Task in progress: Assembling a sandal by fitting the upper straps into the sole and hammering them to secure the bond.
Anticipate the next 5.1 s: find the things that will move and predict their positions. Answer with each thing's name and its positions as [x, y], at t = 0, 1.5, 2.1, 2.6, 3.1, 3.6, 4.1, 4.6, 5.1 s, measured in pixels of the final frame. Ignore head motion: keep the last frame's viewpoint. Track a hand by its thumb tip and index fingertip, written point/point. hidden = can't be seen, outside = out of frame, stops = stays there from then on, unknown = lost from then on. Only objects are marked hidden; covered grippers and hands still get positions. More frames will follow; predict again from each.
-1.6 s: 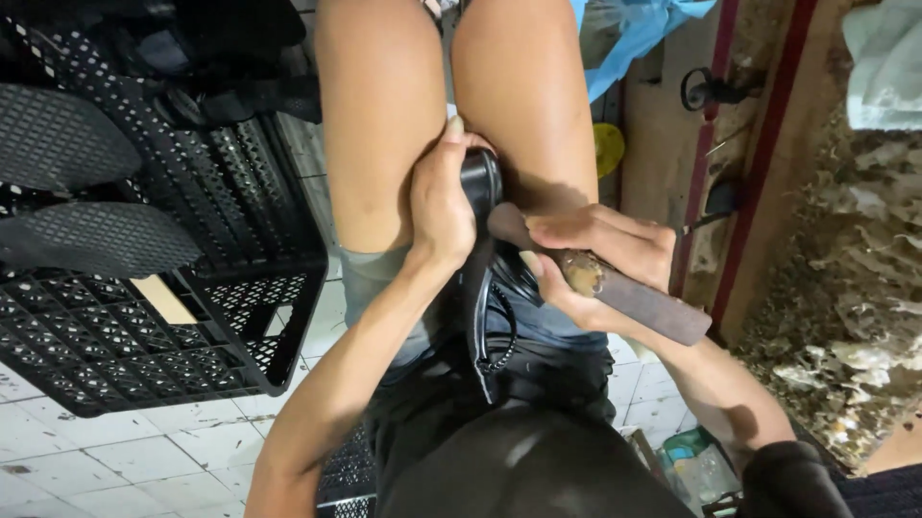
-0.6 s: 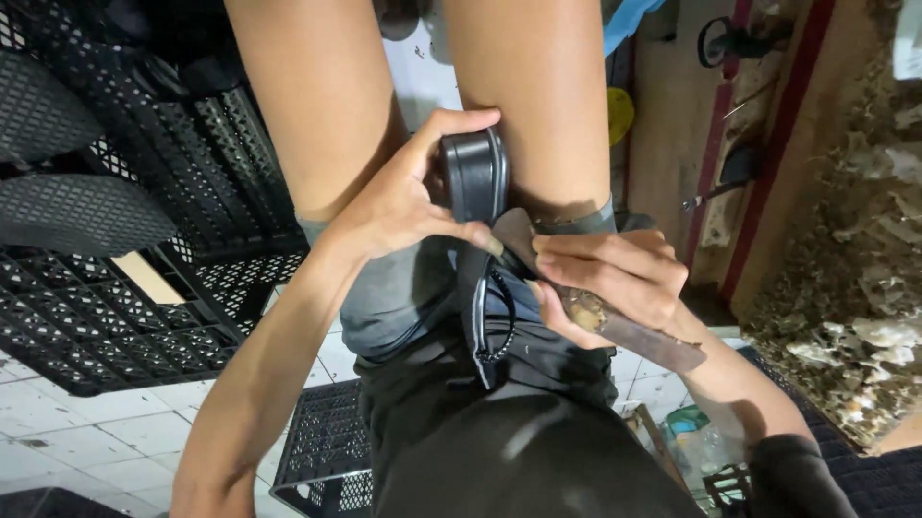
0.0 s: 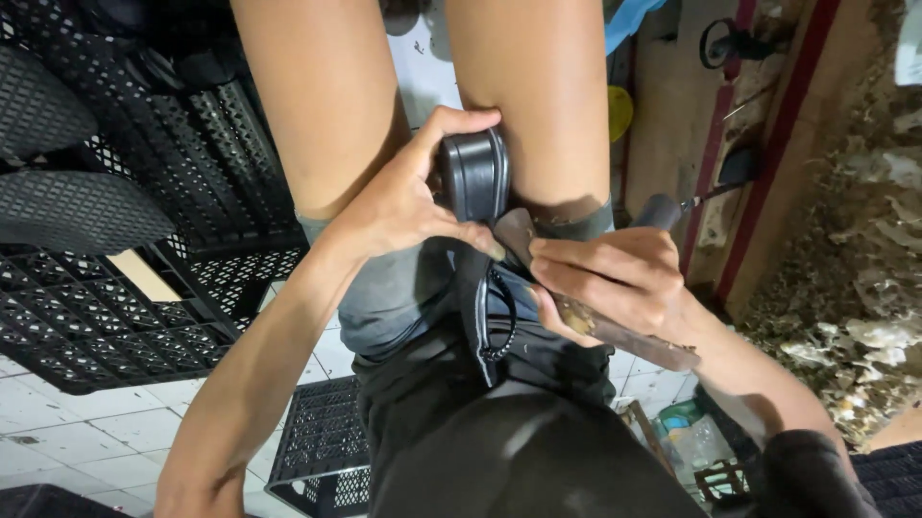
black strappy heeled sandal: [480, 253] [498, 262] [495, 262] [494, 262] [487, 254] [489, 254] [496, 264] [467, 352] [501, 326]
rusty flat-headed hammer with dark handle: [588, 311] [609, 346] [611, 333] [615, 371] [594, 393] [590, 407] [620, 397] [575, 417] [562, 360]
left hand: [493, 255]/[494, 125] [495, 297]/[490, 132] [499, 324]/[476, 145] [485, 365]/[477, 215] [486, 367]/[472, 219] [485, 362]/[476, 216] [473, 385]/[474, 213] [441, 423]/[462, 312] [500, 441]/[345, 291]
right hand: [542, 282]/[537, 270] [551, 324]/[559, 303] [558, 330]/[558, 310] [562, 367]/[559, 347] [544, 385]/[542, 374] [538, 399]/[534, 387] [560, 401]/[556, 369] [485, 400]/[507, 357] [523, 323]/[519, 313]

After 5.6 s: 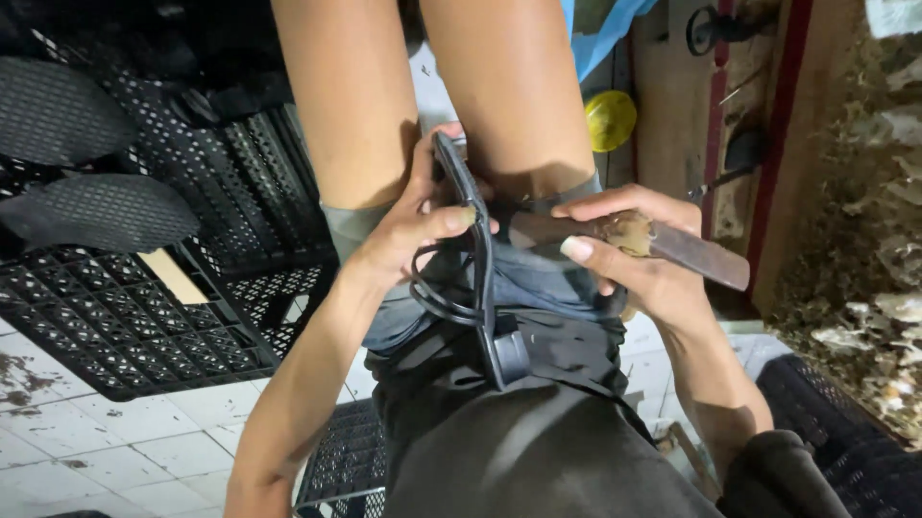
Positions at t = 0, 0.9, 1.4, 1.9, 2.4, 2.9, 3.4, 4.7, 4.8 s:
black strappy heeled sandal: [478, 266] [475, 256] [450, 260] [462, 290] [467, 240] [501, 151] [490, 136] [487, 243] [490, 249]
rusty flat-headed hammer with dark handle: [628, 236] [614, 188] hidden hidden hidden hidden hidden hidden hidden
left hand: [467, 230]/[452, 130] [469, 231]/[448, 133] [426, 233]/[407, 175] [454, 293]/[464, 236] [450, 215]/[451, 185] [537, 191]/[521, 153] [523, 171]/[505, 125] [488, 269]/[471, 273] [476, 268]/[476, 237]
right hand: [567, 247]/[575, 216] [541, 210]/[543, 185] unknown

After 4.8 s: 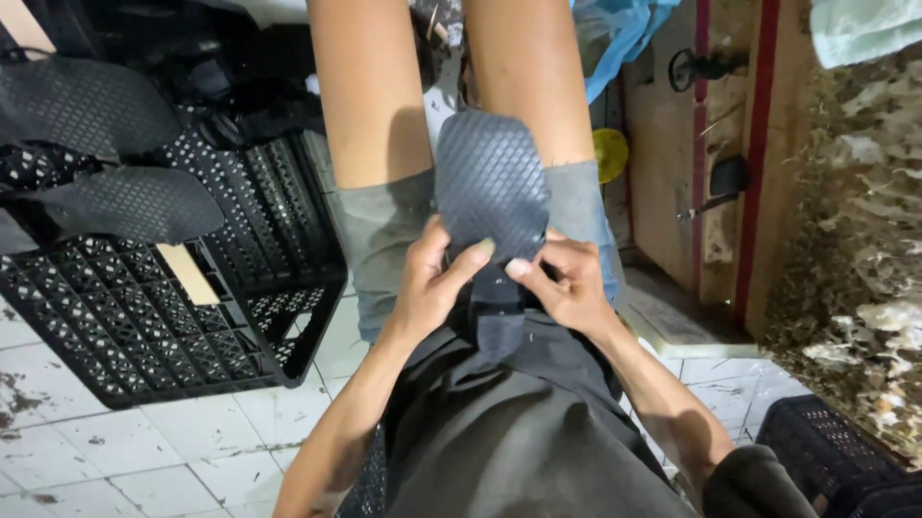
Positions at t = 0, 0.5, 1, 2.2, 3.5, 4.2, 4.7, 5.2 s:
black strappy heeled sandal: [494, 230] [536, 261] [533, 266] [511, 242] [480, 228] [478, 220] [488, 218] [514, 201]
left hand: [481, 245]/[481, 218] [507, 267]/[472, 234] [537, 244]/[511, 242] [502, 203]/[483, 203] [494, 257]/[484, 253] [495, 254]/[476, 263] [509, 255]/[483, 265] [469, 244]/[440, 216]
right hand: [506, 262]/[530, 283] [543, 232]/[575, 224] [526, 232]/[534, 198] [497, 229]/[522, 132] [494, 281]/[529, 230] [503, 254]/[516, 205] [514, 253]/[525, 199] [554, 225]/[561, 194]

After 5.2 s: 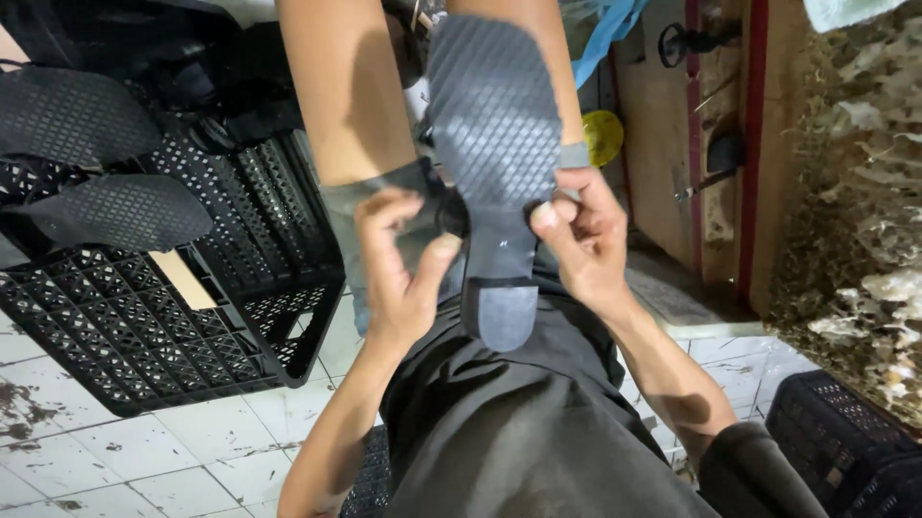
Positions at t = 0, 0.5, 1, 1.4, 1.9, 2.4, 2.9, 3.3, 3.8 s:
black strappy heeled sandal: [498, 187] [444, 158] [473, 127] [391, 153] [423, 172] [386, 143] outside outside outside
left hand: [452, 234]/[421, 206] [455, 243]/[436, 290] [481, 271]/[484, 241] [300, 174]/[421, 92] [380, 139]/[344, 94] [336, 96]/[293, 57] [290, 60]/[246, 25] outside outside
right hand: [541, 210]/[547, 177] [499, 295]/[496, 243] [503, 275]/[511, 227] [444, 281]/[501, 187] [482, 259]/[509, 201] [455, 231]/[482, 167] [313, 149]/[290, 18] outside outside

